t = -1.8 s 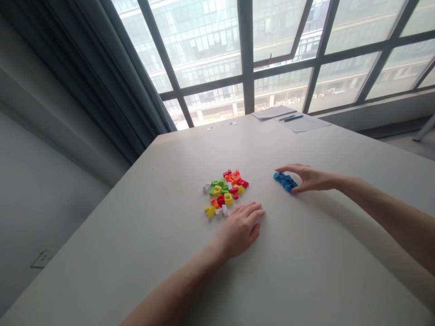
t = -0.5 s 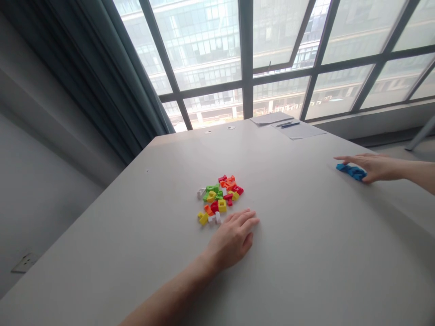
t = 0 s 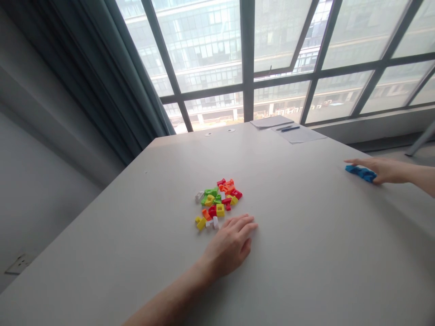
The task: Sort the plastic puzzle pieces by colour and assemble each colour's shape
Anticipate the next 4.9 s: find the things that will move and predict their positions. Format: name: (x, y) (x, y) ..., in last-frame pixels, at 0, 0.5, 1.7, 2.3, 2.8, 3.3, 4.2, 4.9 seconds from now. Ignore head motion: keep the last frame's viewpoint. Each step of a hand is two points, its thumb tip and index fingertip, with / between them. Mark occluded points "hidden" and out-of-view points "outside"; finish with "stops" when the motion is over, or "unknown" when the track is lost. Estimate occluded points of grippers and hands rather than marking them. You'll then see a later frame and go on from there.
yellow plastic puzzle piece: (220, 209) (220, 209) (221, 210) (226, 210) (229, 208) (247, 224) (246, 226) (288, 180)
left hand: (247, 239)/(259, 228) (247, 241)/(259, 229) (222, 215)/(220, 206) (223, 217)/(221, 213) (226, 215)/(224, 214) (240, 226)/(242, 222) (244, 230)/(243, 222) (236, 225)/(241, 216)
right hand: (374, 173)/(346, 162) (309, 178)/(297, 168) (270, 200)/(261, 199) (270, 200)/(261, 198) (267, 202)/(260, 200) (251, 223)/(248, 222) (252, 229)/(250, 220) (291, 180)/(292, 178)

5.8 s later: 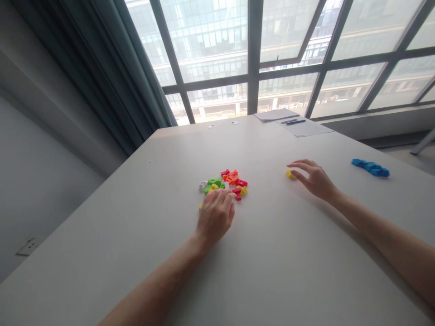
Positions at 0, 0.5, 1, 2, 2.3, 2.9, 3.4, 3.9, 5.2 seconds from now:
yellow plastic puzzle piece: (213, 187) (215, 189) (215, 191) (248, 207) (252, 212) (270, 186) (302, 173) (298, 179) (298, 181)
left hand: (231, 203)/(237, 197) (216, 195)/(217, 189) (215, 196)/(217, 187) (246, 213)/(244, 209) (251, 219)/(245, 214) (248, 217)/(244, 211) (246, 216)/(244, 213) (245, 216)/(246, 214) (242, 211)/(238, 196)
right hand: (291, 172)/(287, 169) (281, 186)/(275, 185) (281, 186)/(275, 185) (263, 207)/(255, 199) (258, 218)/(253, 210) (275, 190)/(272, 184) (304, 178)/(302, 172) (303, 182)/(301, 178) (256, 207)/(245, 194)

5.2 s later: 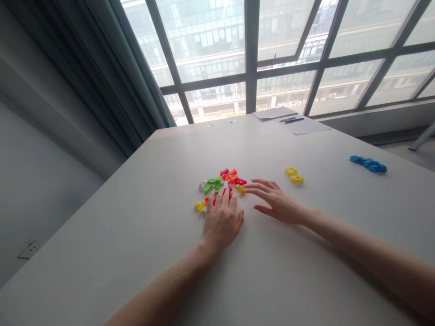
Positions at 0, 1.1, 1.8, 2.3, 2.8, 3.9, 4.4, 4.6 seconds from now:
yellow plastic puzzle piece: (241, 189) (252, 197) (257, 198) (274, 180) (277, 176) stops
yellow plastic puzzle piece: (200, 206) (200, 206) (200, 206) (200, 206) (200, 206) (196, 205) (212, 185) (237, 195)
left hand: (242, 209)/(237, 195) (236, 210)/(237, 204) (235, 211)/(237, 204) (235, 210)/(237, 205) (236, 210)/(238, 205) (197, 212)/(201, 203) (212, 191)/(211, 183) (239, 201)/(235, 193)
right hand: (255, 205)/(244, 193) (252, 201)/(251, 201) (259, 201)/(255, 193) (275, 180)/(273, 171) (277, 177)/(278, 174) (276, 177)/(275, 177) (270, 182)/(267, 182) (256, 196)/(254, 197)

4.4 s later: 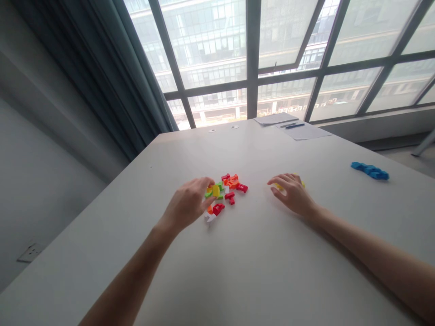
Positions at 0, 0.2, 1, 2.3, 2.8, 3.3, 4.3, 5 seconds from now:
yellow plastic puzzle piece: (214, 190) (239, 201) (248, 216) (286, 190) stops
left hand: (214, 196)/(213, 189) (241, 207)/(237, 199) (253, 221)/(246, 216) (241, 216)/(245, 212) stops
right hand: (271, 188)/(268, 188) (258, 203)/(256, 203) (252, 219)/(255, 215) (287, 189)/(286, 188) (298, 172)/(296, 173) (294, 176)/(290, 176) (298, 190)/(289, 177) (298, 191)/(289, 179)

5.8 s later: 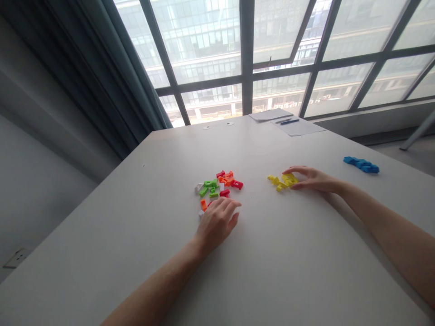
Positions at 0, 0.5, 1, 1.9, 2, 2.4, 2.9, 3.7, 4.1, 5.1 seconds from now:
yellow plastic puzzle piece: (273, 179) (273, 179) (273, 179) (268, 183) (268, 183) (263, 186) (258, 191) (262, 184) (291, 163) (287, 173)
right hand: (292, 187)/(284, 175) (294, 187)/(284, 174) (292, 183)/(284, 172) (269, 184)/(269, 182) (269, 184)/(269, 183) (266, 188)/(263, 187) (262, 194)/(262, 189) (267, 186)/(264, 181) (294, 166)/(294, 162) (288, 175)/(285, 170)

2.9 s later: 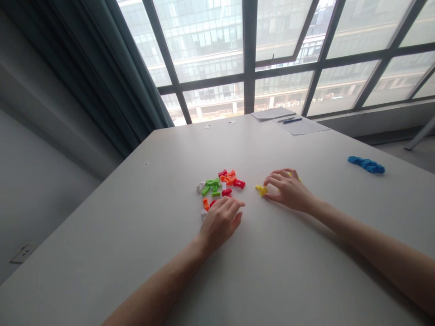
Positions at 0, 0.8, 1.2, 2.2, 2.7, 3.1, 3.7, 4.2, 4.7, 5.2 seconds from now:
yellow plastic puzzle piece: (261, 190) (265, 184) (295, 163) (290, 172) stops
yellow plastic puzzle piece: (283, 186) (283, 186) (283, 186) (283, 186) (283, 186) (283, 186) (286, 188) (283, 174) (303, 160) (298, 168)
right hand: (265, 193)/(265, 188) (270, 185)/(266, 180) (297, 166)/(298, 161) (292, 174)/(288, 170) (290, 175)/(288, 173) (286, 189)/(280, 184) (289, 191)/(282, 185) (287, 180)/(287, 175) (302, 165)/(302, 164) (298, 173)/(298, 167)

